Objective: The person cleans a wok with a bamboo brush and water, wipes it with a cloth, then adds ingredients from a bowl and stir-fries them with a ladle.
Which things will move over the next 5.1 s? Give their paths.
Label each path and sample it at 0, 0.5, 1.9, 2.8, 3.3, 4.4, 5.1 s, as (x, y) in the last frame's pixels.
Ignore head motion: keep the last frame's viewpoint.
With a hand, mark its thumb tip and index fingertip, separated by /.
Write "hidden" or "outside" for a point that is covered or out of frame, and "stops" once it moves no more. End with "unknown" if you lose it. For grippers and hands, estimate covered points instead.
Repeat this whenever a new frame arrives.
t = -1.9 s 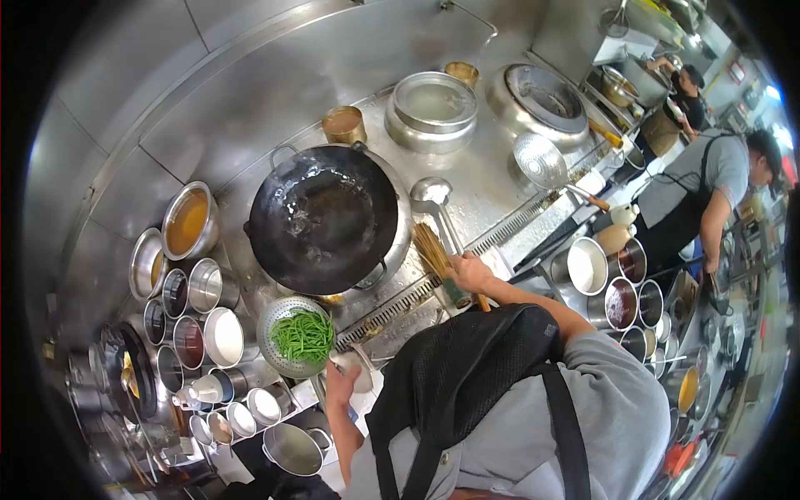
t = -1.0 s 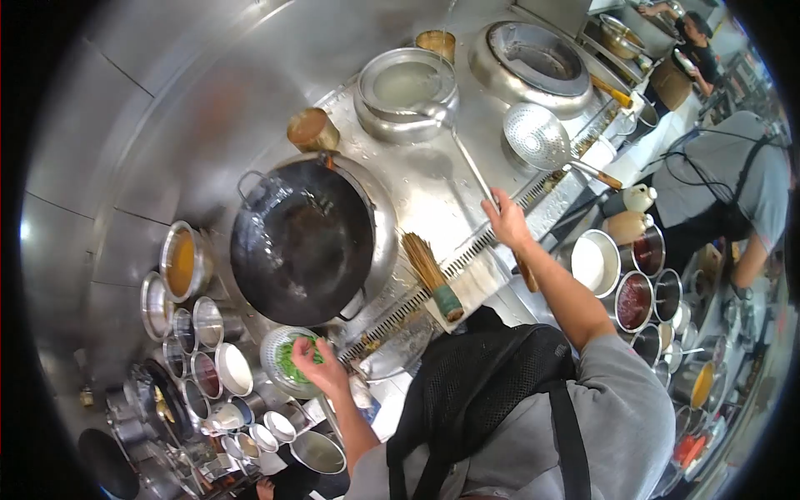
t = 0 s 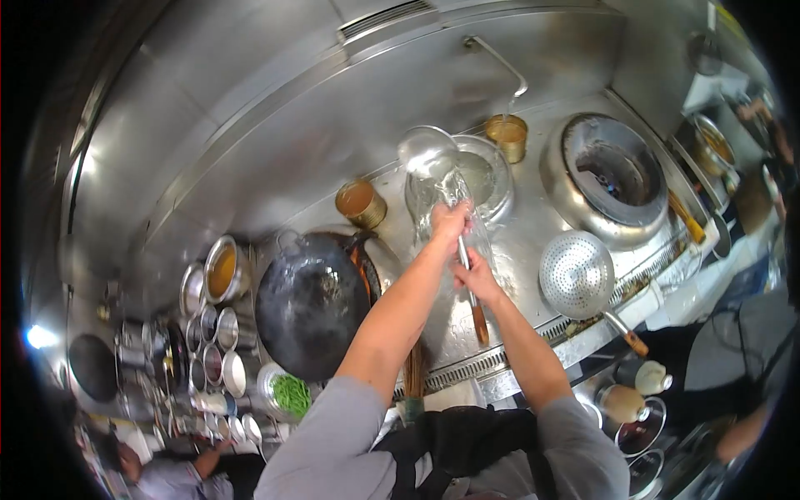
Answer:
steel ladle with wooden handle: (455, 225) (479, 207) (461, 218) (466, 214) (419, 279) (480, 247) (398, 281)
left hand: (467, 202)/(460, 208) (445, 267)/(436, 253) (335, 403)/(325, 394) (339, 407)/(322, 392) (320, 343)/(316, 332) (303, 394)/(301, 393) (317, 322)/(313, 319)
right hand: (450, 266)/(453, 262) (474, 242)/(480, 239) (462, 220)/(466, 222) (469, 226)/(472, 230) (426, 288)/(420, 289) (472, 270)/(485, 255) (404, 297)/(407, 295)

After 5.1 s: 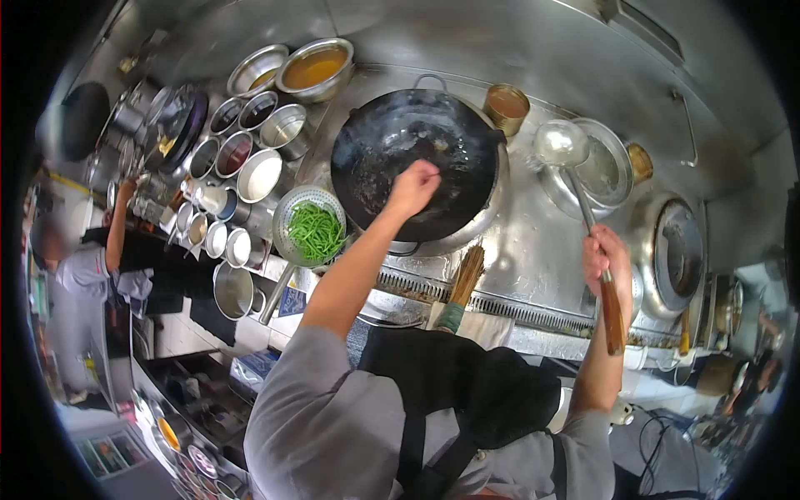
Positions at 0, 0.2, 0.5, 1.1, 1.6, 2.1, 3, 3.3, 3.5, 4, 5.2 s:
steel ladle with wooden handle: (585, 210) (541, 214) (534, 257) (514, 268) stops
bamboo wok brush: (461, 289) (461, 289) (461, 289) (463, 284) (561, 224) (487, 302) (456, 184) (401, 172) (444, 207) (398, 201) (389, 182)
small white cloth: (315, 289) (315, 289) (317, 287) (319, 282) (302, 278) (325, 272) (379, 246) (375, 244) (374, 243) (371, 242) (368, 239)
left hand: (438, 180)/(433, 173) (472, 163)/(459, 156) (382, 222)/(381, 215) (326, 291)/(315, 275) (307, 267)/(322, 260) (323, 255)/(351, 257) (392, 246)/(393, 237) (391, 245)/(391, 237) (388, 245)/(389, 236) (386, 243)/(389, 235) (378, 238)/(388, 235)
right hand: (597, 227)/(595, 227) (548, 241)/(548, 231) (525, 294)/(539, 275) (441, 307)/(471, 290) (518, 280)/(555, 268) (461, 344)/(494, 327) (462, 203)/(465, 176) (401, 198)/(413, 172) (450, 224)/(456, 192) (407, 223)/(414, 194) (393, 206)/(404, 180)

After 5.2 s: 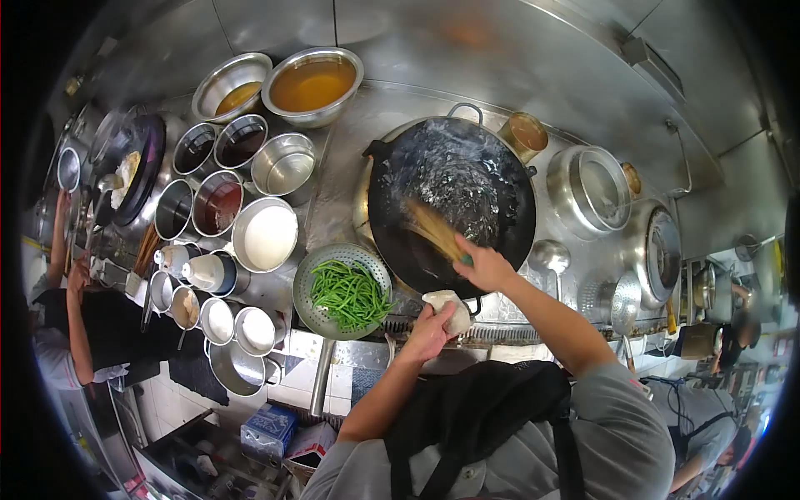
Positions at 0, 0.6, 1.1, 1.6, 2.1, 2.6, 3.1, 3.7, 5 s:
bamboo wok brush: (438, 232) (437, 250) (430, 222) (440, 181) (511, 197) (482, 284) (424, 180) (463, 187) (432, 235)
right hand: (461, 266)/(464, 234) (459, 286)/(458, 251) (448, 261)/(452, 230) (446, 220)/(457, 193) (514, 229)/(515, 200) (514, 311)/(502, 279) (413, 193)/(418, 185) (465, 223)/(475, 196) (450, 267)/(450, 231)

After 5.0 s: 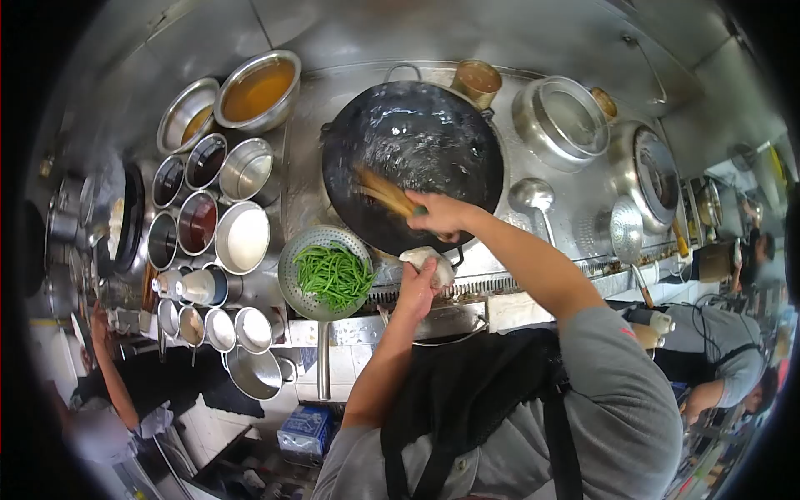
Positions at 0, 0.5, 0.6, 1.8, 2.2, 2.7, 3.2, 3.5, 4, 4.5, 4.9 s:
black wok: (412, 170) (415, 169) (414, 168) (526, 169) (490, 149) (423, 174) (423, 168) (532, 217) (422, 168) (410, 165) (406, 171)
bamboo wok brush: (391, 196) (557, 178) (552, 257) (565, 231) (478, 234) (653, 164) (535, 292) (569, 237) (635, 78) (391, 192) (562, 50)
small white cloth: (428, 265) (465, 278) (469, 280) (534, 278) (514, 275) (462, 286) (457, 298) (439, 333) (394, 313) (369, 325) (365, 294)
left hand: (431, 259)/(428, 252) (435, 255)/(433, 251) (435, 253)/(434, 250) (487, 284)/(469, 257) (471, 269)/(451, 245) (435, 261)/(431, 254) (441, 274)/(437, 264) (455, 300)/(435, 277) (439, 253)/(420, 251) (432, 251)/(408, 254) (422, 259)/(422, 257)
right hand: (415, 223)/(410, 188) (562, 234)/(583, 200) (550, 306)/(576, 272) (597, 231)/(584, 232) (521, 275)/(520, 239) (639, 239)/(666, 204) (543, 328)/(555, 311) (531, 275)/(528, 266) (628, 142)/(646, 113) (410, 232)/(408, 217) (530, 102)/(554, 86)

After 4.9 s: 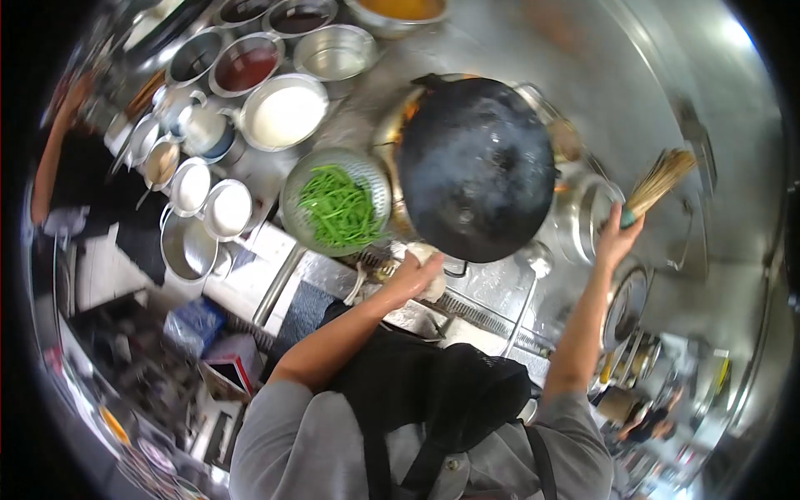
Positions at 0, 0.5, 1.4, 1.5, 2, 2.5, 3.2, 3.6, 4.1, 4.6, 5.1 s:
bamboo wok brush: (655, 187) (483, 226) (490, 310) stops
small white cloth: (421, 269) (430, 263) hidden hidden hidden hidden hidden (344, 279) stops
small steel bowl of chopped chilies and aromatics: outside outside outside outside outside outside outside outside (387, 397) (382, 301) (360, 365)
left hand: (443, 255)/(438, 250) (443, 257)/(436, 244) (364, 294)/(353, 259) (378, 301)/(373, 269) (420, 385)/(427, 377) outside outside outside/(395, 498) (358, 402)/(377, 377) (354, 315)/(358, 277) (355, 366)/(327, 340)
right hand: (611, 204)/(632, 206) (515, 246)/(512, 227) (480, 342)/(500, 336) (489, 354)/(510, 351) (403, 434)/(414, 431) (324, 485)/(327, 483) outside outside (429, 439)/(442, 430) (489, 381)/(512, 366) (447, 286)/(448, 271)

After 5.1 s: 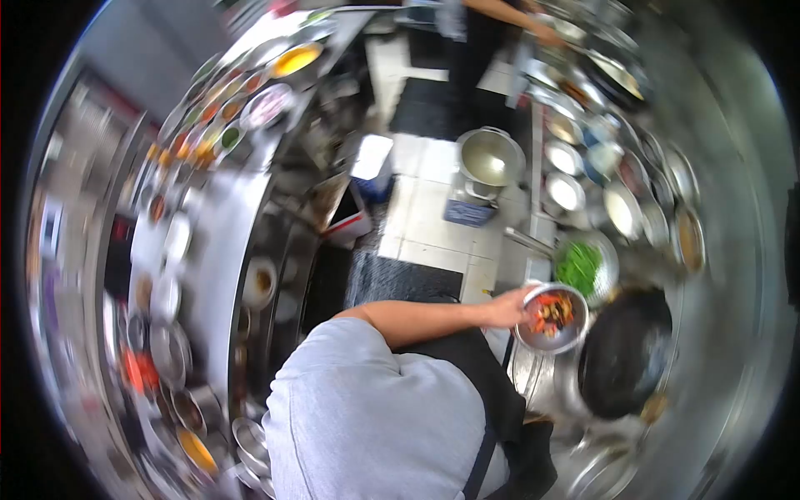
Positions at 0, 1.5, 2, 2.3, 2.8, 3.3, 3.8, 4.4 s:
steel ladle with wooden handle: hidden (687, 275) (673, 313) (614, 395) (665, 345) (684, 275) (588, 404) (592, 386)
small steel bowl of chopped chilies and aromatics: (551, 317) (574, 237) (599, 230) (615, 258) (597, 279) (590, 226) (620, 278) (595, 330)
left hand: (531, 318)/(546, 289) (550, 235)/(567, 221) (578, 226)/(593, 217) (593, 250)/(610, 243) (580, 270)/(594, 262) (568, 222)/(582, 214) (606, 270)/(616, 264) (591, 316)/(599, 303)
right hand: (544, 381)/(554, 376) (681, 272)/(688, 276) (657, 322)/(668, 325) (573, 412)/(589, 417) (634, 356)/(646, 362) (671, 291)/(686, 285) (546, 411)/(563, 419) (583, 424)/(581, 414)

